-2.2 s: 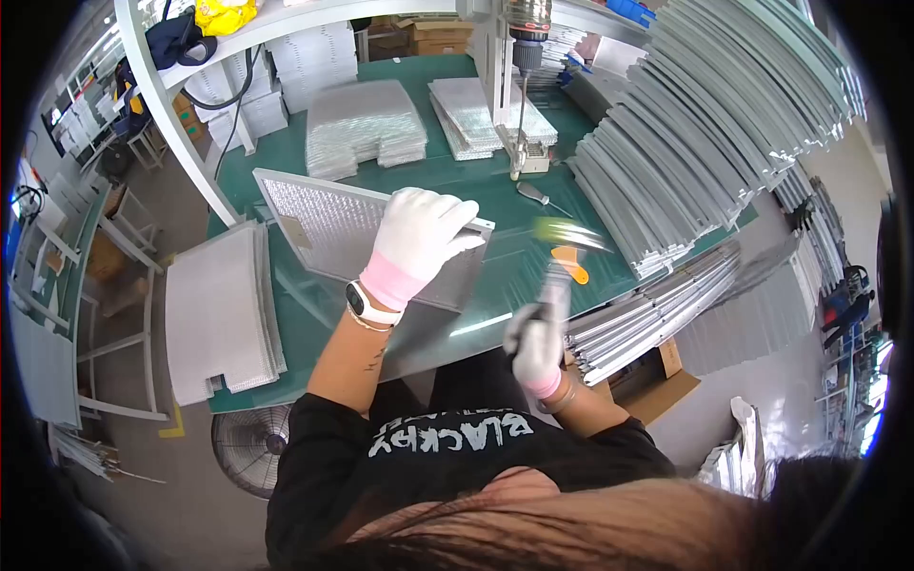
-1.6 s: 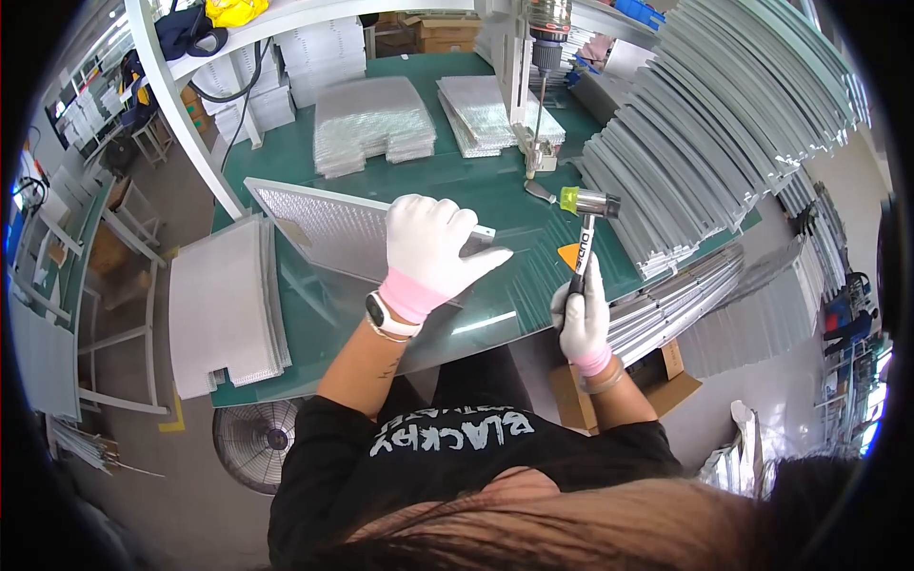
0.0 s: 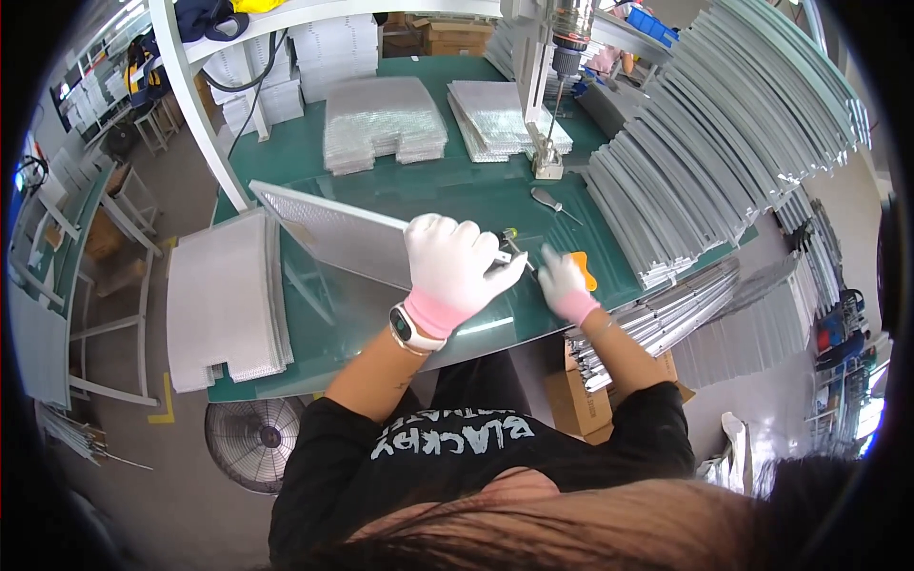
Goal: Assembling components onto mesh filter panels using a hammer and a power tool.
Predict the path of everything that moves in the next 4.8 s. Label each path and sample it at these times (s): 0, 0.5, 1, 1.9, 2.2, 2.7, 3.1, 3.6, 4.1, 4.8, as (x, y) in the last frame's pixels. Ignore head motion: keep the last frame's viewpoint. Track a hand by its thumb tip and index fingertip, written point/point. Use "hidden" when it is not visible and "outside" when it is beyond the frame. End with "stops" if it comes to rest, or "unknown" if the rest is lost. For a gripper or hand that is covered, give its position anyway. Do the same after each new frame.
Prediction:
framed mesh filter panel: (368, 246) (374, 231) (379, 222) (376, 222) (375, 221) (369, 226) (353, 237) (393, 326) (471, 378) (479, 385)
orange power screwdriver with gray screw feeder: (566, 40) (570, 54) (646, 40) (536, 96) (530, 103) (523, 110) (561, 65) (533, 86) (529, 174) (509, 249)
left hand: (509, 258)/(481, 262) (512, 235)/(490, 238) (517, 219)/(494, 226) (515, 234)/(507, 225) (518, 229)/(505, 228) (512, 233)/(507, 218) (493, 276)/(478, 276) (372, 390)/(366, 376) (467, 366)/(450, 359) (481, 379)/(473, 359)
right hand: (544, 262)/(547, 234) outside (688, 19)/outside (586, 44)/(547, 36) (587, 51)/(536, 16) (597, 69)/(541, 30) outside (604, 28)/(563, 15) (592, 134)/(559, 114) (549, 259)/(511, 183)

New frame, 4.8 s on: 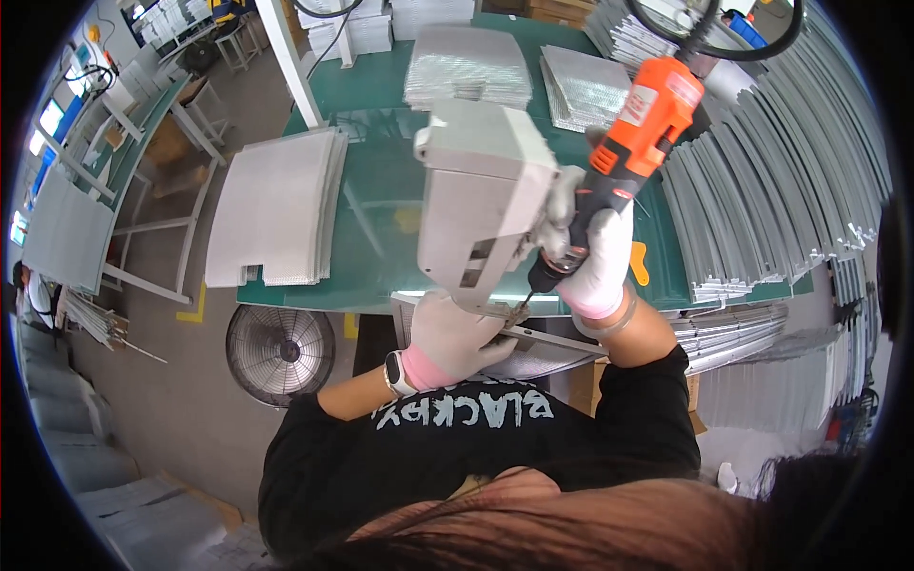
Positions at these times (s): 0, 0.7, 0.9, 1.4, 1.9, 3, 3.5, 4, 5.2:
framed mesh filter panel: (507, 347) (509, 343) (498, 325) (463, 265) (466, 260) (466, 263) (459, 262) (539, 277) hidden
black-handled hammer with yellow-green tip: (586, 251) (586, 251) (586, 251) (586, 251) (583, 223) (537, 193) (566, 203) (587, 205) (587, 205)
orange power screwdriver with gray screw feeder: (574, 214) (559, 211) (617, 118) (715, 27) (720, 10) stops
left hand: (510, 336)/(508, 314) (511, 329)/(520, 303) (500, 296)/(486, 283) (447, 191)/(442, 158) (381, 346)/(381, 330) (399, 341)/(412, 340) (393, 338)/(404, 338) (348, 304)/(357, 290) (229, 256)/(227, 242)
right hand: (609, 214)/(587, 136) (623, 200)/(578, 131) (666, 79)/(643, 53) (711, 100)/(744, 72) (589, 260)/(595, 232) (535, 235)/(539, 198) (569, 238)/(572, 210) (658, 306)/(661, 293) unknown

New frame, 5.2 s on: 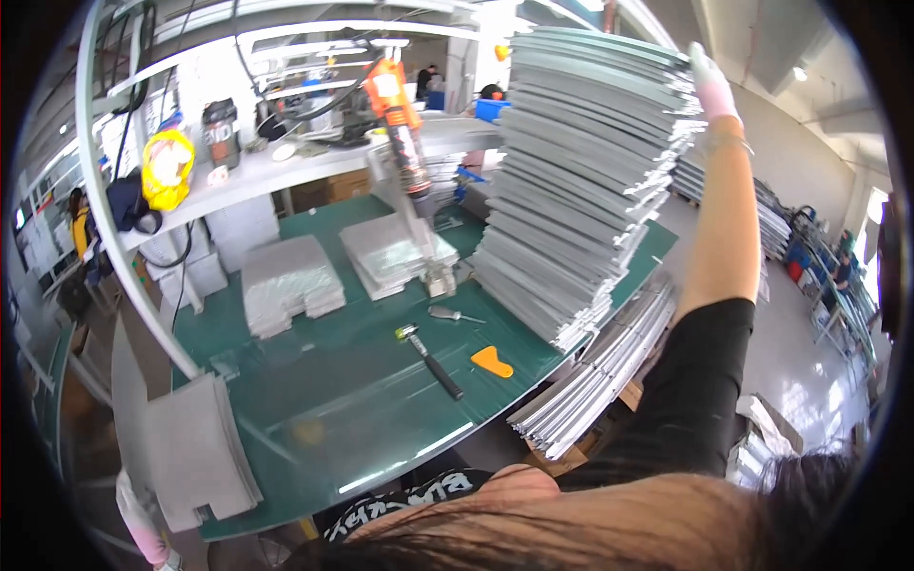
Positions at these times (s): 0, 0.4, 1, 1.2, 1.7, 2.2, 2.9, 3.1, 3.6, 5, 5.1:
notched fine gray mesh sheet: (133, 407) (317, 412) (332, 397) (331, 401) (331, 401) (331, 401) hidden hidden hidden hidden hidden
notched shiny mesh sheet: hidden (287, 270) (291, 268) (281, 272) (281, 341) (321, 386) (329, 397) (332, 396) stops
notched shiny mesh sheet: hidden hidden hidden hidden hidden hidden hidden (387, 240) (424, 238) (273, 345) (286, 360)
left hand: (181, 494)/(174, 483) (374, 471)/(358, 454) (347, 438)/(321, 412) (345, 438)/(318, 414) (248, 431)/(262, 410) (312, 432)/(278, 413) (316, 435)/(283, 417) (316, 434)/(282, 416) (325, 434)/(308, 407) (325, 404)/(310, 386) (304, 417)/(293, 399)
right hand: (700, 56)/(702, 52) (463, 366)/(455, 346) (339, 273)/(359, 266) (324, 257)/(335, 247) (383, 354)/(389, 313) (408, 413)/(399, 392) (409, 420)/(402, 397) (408, 420)/(402, 399) (430, 254)/(453, 239) (368, 438)/(360, 385) (386, 411)/(388, 364)

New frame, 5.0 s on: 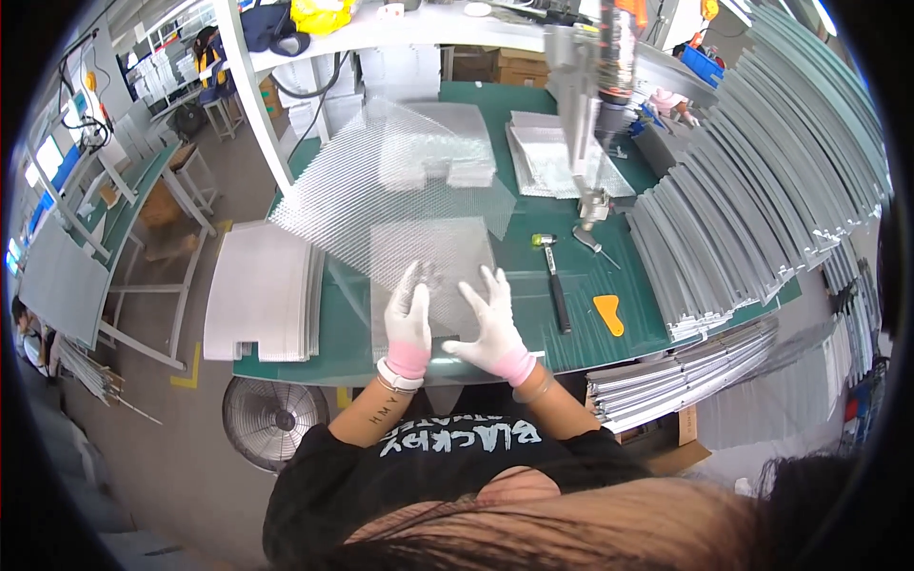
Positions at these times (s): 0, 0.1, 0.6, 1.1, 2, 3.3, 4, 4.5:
notched shiny mesh sheet: (393, 207) (401, 228) (437, 281) (436, 283) (437, 313) stops
olive-gray plastic latch: hidden hidden hidden hidden (600, 203) (451, 395) (445, 388) (445, 385)
left hand: (424, 288)/(414, 262) (394, 294)/(389, 271) (407, 319)/(380, 284) (405, 322)/(381, 286) (421, 414)/(421, 427) (434, 399)/(447, 405) (427, 389)/(437, 384) (432, 403)/(437, 388)
right hand: (453, 339)/(471, 281) (485, 318)/(511, 271) (491, 316)/(512, 276) (489, 317)/(500, 288) (595, 214)/(605, 214) (457, 399)/(455, 401) (470, 375)/(468, 389) (467, 374)/(458, 376)

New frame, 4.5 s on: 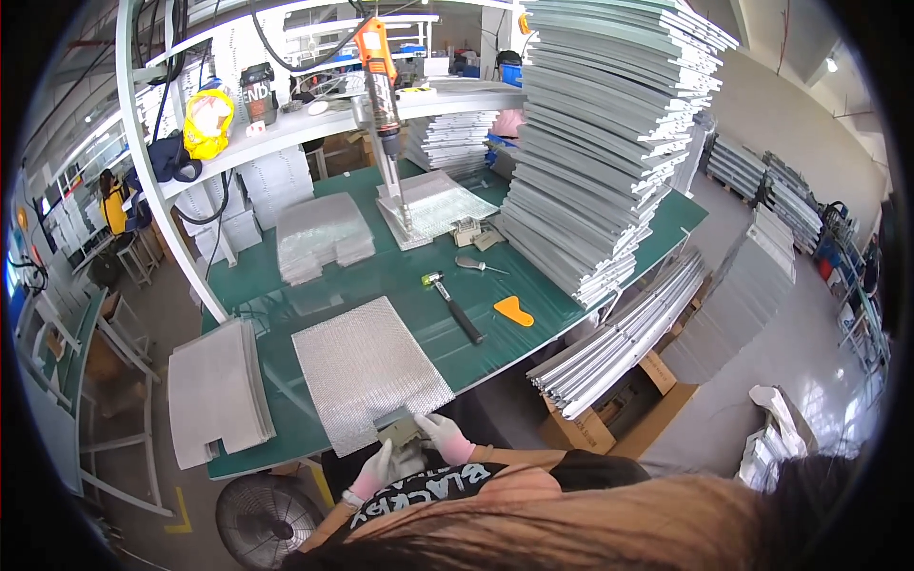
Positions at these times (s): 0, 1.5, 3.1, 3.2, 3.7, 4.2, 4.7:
notched shiny mesh sheet: (370, 370) (383, 336) (362, 324) (362, 324) (362, 324) (362, 324) (375, 352)
olive-gray plastic latch: (401, 434) (396, 391) (376, 364) (376, 364) (376, 364) (376, 364) (370, 400)
long aluminum frame strip: hidden hidden (482, 389) (440, 403) (499, 459) (489, 467) (499, 466)
left hand: (393, 450)/(393, 437) (404, 391)/(402, 359) (398, 389)/(420, 385) (311, 391)/(343, 394) (326, 442)/(337, 461) (340, 443)/(329, 435) (420, 402)/(434, 396)
right hand: (415, 416)/(410, 423) (500, 386)/(504, 381) (484, 429)/(471, 435) (568, 385)/(547, 385) (537, 282)/(525, 295) (434, 315)/(428, 319) (452, 385)/(446, 365)

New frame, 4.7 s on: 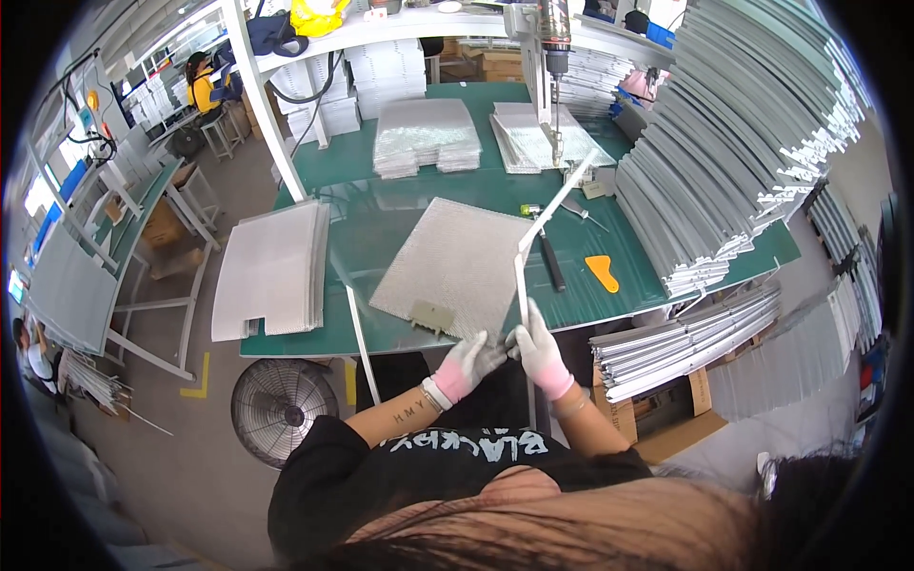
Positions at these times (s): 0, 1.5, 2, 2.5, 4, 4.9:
notched shiny mesh sheet: (454, 268) (437, 247) (433, 209) (400, 87) (430, 238) (424, 239)
olive-gray plastic latch: (433, 317) (447, 291) (445, 291) (402, 205) (424, 287) (418, 285)
long aluminum frame strip: (531, 425) (541, 420) (533, 413) (495, 321) (490, 293) (483, 285)
left hand: (481, 333)/(497, 331) (383, 295)/(384, 266) (358, 303)/(339, 271) (294, 211)/(299, 193) (351, 255)/(348, 234) (329, 244)/(333, 206)
right hand: (519, 326)/(520, 304) (504, 275)/(504, 274) (521, 275)/(516, 267) (500, 185)/(520, 208) (508, 228)/(507, 213) (525, 217)/(516, 194)

